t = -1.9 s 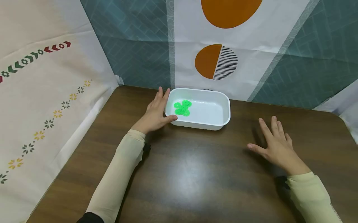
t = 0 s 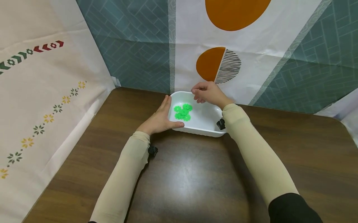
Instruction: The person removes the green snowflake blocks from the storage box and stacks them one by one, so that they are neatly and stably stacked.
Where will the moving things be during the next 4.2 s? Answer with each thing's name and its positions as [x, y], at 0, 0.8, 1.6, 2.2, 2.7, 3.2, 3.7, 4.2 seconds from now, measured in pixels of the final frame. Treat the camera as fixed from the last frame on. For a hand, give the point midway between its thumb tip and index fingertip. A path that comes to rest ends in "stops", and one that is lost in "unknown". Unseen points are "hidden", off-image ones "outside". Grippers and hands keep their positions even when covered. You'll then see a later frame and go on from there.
green snowflake block: [187, 108] [187, 108] [189, 109] [191, 109] [199, 93] [216, 92] [241, 98] [253, 109]
right hand: [191, 92] [187, 108] [187, 110] [189, 111] [196, 95] [212, 92] [236, 99] [250, 107]

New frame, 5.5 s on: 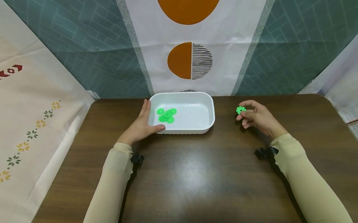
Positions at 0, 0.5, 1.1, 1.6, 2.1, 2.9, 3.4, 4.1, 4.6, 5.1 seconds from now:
green snowflake block: [241, 110] [237, 115] [234, 115] stops
right hand: [238, 109] [235, 113] [234, 113] [234, 112] [236, 110] [206, 92] [179, 85] [164, 109] [163, 115] [164, 113]

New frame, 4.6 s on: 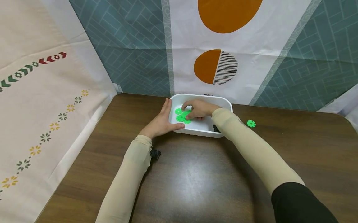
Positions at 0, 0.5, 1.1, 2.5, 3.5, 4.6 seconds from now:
green snowflake block: [185, 115] [185, 112] [190, 99] [242, 99] [259, 115] [252, 122]
right hand: [182, 115] [183, 113] [187, 100] [242, 98] [259, 115] [253, 120]

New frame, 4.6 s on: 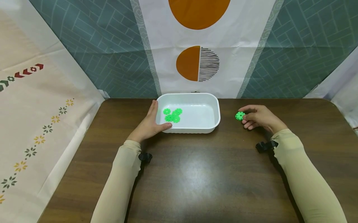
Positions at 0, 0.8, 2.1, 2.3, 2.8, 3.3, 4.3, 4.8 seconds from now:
right hand: [240, 113] [239, 114] [240, 112] [240, 112] [240, 105] [201, 90] [167, 113] [168, 118]

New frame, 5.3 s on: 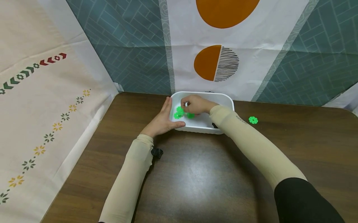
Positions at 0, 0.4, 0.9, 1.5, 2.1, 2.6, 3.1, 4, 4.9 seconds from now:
green snowflake block: [182, 111] [187, 103] [197, 87] [212, 86] [230, 95] [245, 100] [260, 101] [264, 102] [255, 118]
right hand: [182, 110] [186, 100] [196, 84] [210, 84] [230, 91] [245, 97] [260, 97] [264, 100] [256, 115]

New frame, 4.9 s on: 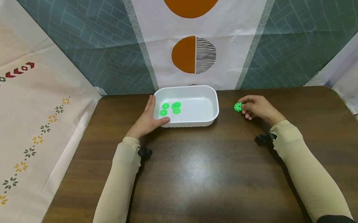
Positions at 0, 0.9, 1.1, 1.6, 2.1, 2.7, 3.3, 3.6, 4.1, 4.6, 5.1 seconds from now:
right hand: [239, 104] [238, 103] [238, 103] [238, 103] [238, 104] [239, 101] [223, 84] [207, 80] [185, 79] [175, 82] [173, 105]

